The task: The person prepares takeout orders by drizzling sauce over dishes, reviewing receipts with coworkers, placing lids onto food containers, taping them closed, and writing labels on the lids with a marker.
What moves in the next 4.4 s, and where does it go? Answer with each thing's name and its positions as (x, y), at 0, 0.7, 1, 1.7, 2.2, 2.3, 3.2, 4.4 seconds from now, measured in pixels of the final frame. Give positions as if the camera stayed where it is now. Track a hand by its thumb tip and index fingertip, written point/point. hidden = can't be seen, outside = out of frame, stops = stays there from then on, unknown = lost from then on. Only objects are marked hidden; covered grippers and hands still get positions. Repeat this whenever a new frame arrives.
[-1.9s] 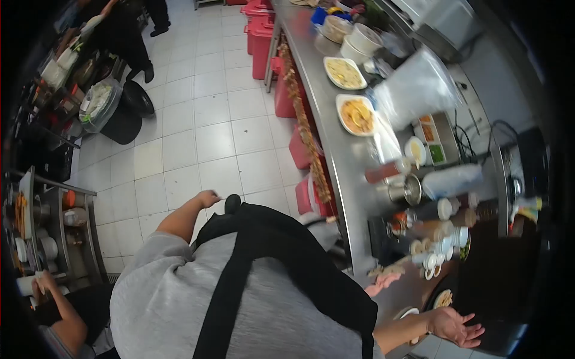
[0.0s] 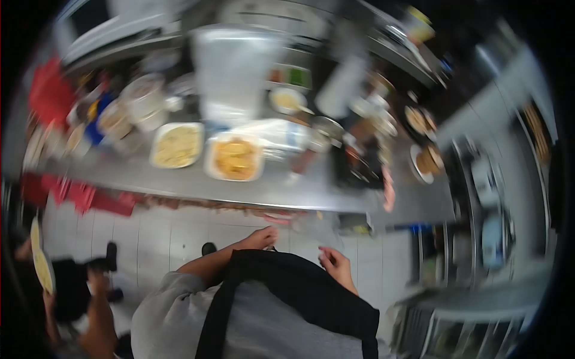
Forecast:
wooden clothespin: hidden (431, 208) (444, 181) (441, 174) hidden hidden hidden hidden
left hand: (273, 242)/(273, 237) (397, 226)/(400, 218) (408, 214)/(410, 204) (419, 221)/(413, 211) (376, 266)/(366, 252) (345, 284)/(334, 269) (245, 222)/(238, 201) (130, 28)/(140, 21)
right hand: (321, 256)/(322, 249) (433, 208)/(432, 210) (447, 183)/(448, 185) (430, 178)/(427, 175) (470, 122)/(471, 117) (468, 90)/(468, 84) outside unknown

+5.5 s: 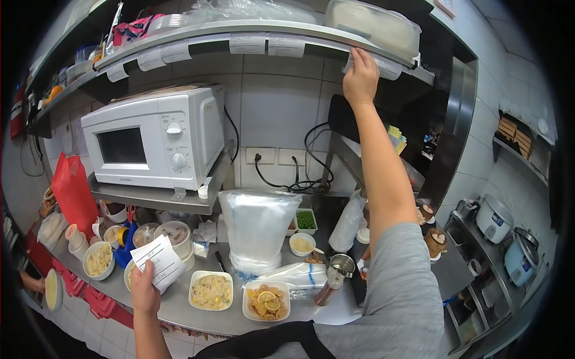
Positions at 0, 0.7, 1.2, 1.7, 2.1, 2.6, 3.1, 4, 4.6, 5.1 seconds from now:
white paper receipt: (354, 61) (326, 54) hidden hidden hidden hidden hidden hidden hidden hidden
white paper order slip: (159, 262) (156, 274) (135, 280) (152, 346) hidden hidden hidden hidden hidden hidden
left hand: (148, 260)/(153, 247) (147, 278)/(151, 264) (124, 284)/(131, 273) outside/(165, 354) outside unknown
right hand: (351, 63)/(351, 47) (263, 51)/(256, 35) (225, 89)/(210, 71) (131, 332)/(133, 318) unknown

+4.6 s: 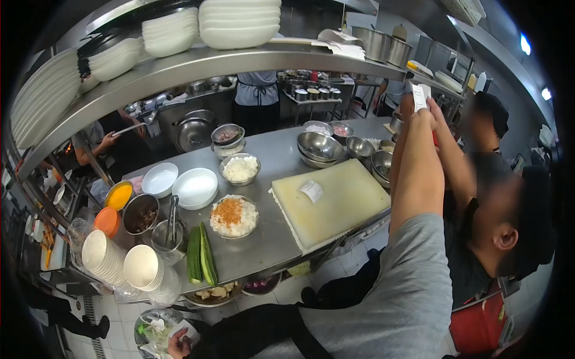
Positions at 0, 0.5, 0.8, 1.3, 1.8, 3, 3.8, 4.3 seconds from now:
white paper order slip: (420, 97) (413, 93) (409, 93) (406, 93) hidden hidden hidden hidden
right hand: (416, 95)/(415, 90) (416, 101)/(413, 99) (414, 101)/(415, 98) (408, 106)/(408, 105) (409, 99)/(419, 103) outside unknown

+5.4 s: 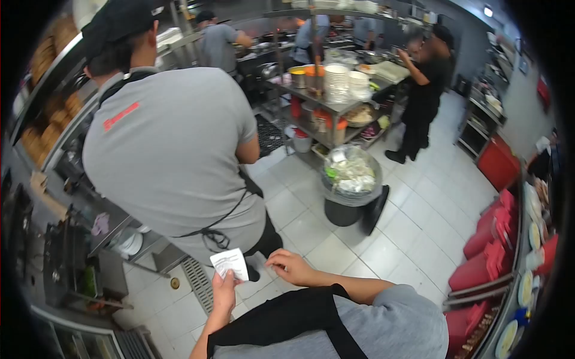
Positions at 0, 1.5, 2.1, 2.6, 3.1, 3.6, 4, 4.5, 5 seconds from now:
white paper order slip: (229, 265) (159, 67) (164, 60) hidden hidden hidden hidden hidden hidden
left hand: (233, 268)/(235, 262) (159, 72)/(156, 77) (173, 64)/(169, 75) (296, 65)/(290, 66) (390, 226)/(392, 216) (468, 262)/(469, 259) (479, 298)/(479, 296) (479, 350)/(479, 348) (480, 346)/(479, 344)
right hand: (275, 269)/(268, 266) (366, 127)/(368, 127) (353, 108)/(355, 108) (399, 277)/(398, 281) outside outside outside unknown

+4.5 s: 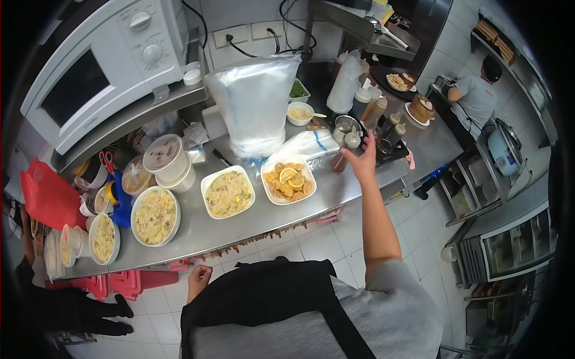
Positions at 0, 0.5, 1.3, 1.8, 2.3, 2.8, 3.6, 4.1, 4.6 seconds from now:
red sauce squeeze bottle: (345, 153) (382, 101) hidden hidden hidden hidden hidden hidden hidden
paper cup of dumplings: (102, 200) (102, 200) (102, 200) (102, 200) (102, 200) (102, 200) (103, 200) (99, 197) (82, 194)
left hand: (209, 270)/(208, 272) (206, 274)/(206, 276) (211, 315)/(211, 318) outside outside (140, 332)/(142, 333) (72, 252)/(81, 247) (100, 259)/(102, 258) (96, 253)/(98, 250)
right hand: (346, 152)/(366, 136) (378, 100)/(393, 91) (372, 78)/(380, 76) (117, 264)/(110, 242) (93, 293)/(98, 292) (94, 278)/(94, 277) (94, 217)/(92, 189) (90, 210)/(89, 191) (75, 206)/(70, 188)

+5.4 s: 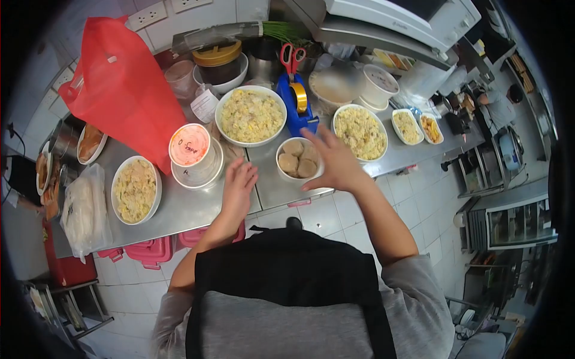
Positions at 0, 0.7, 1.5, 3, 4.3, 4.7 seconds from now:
brown sauce squeeze bottle: hidden hidden hidden (478, 96) (331, 134) (332, 133)
left hand: (244, 167)/(241, 160) (302, 192)/(270, 170) (312, 170)/(293, 166) (350, 247)/(338, 250) (301, 291)/(293, 292) (300, 289)/(292, 289)
right hand: (309, 184)/(308, 134) (433, 120)/(432, 101) (443, 127)/(445, 116) (482, 94)/(479, 80) (341, 143)/(327, 130) (340, 151)/(326, 136)

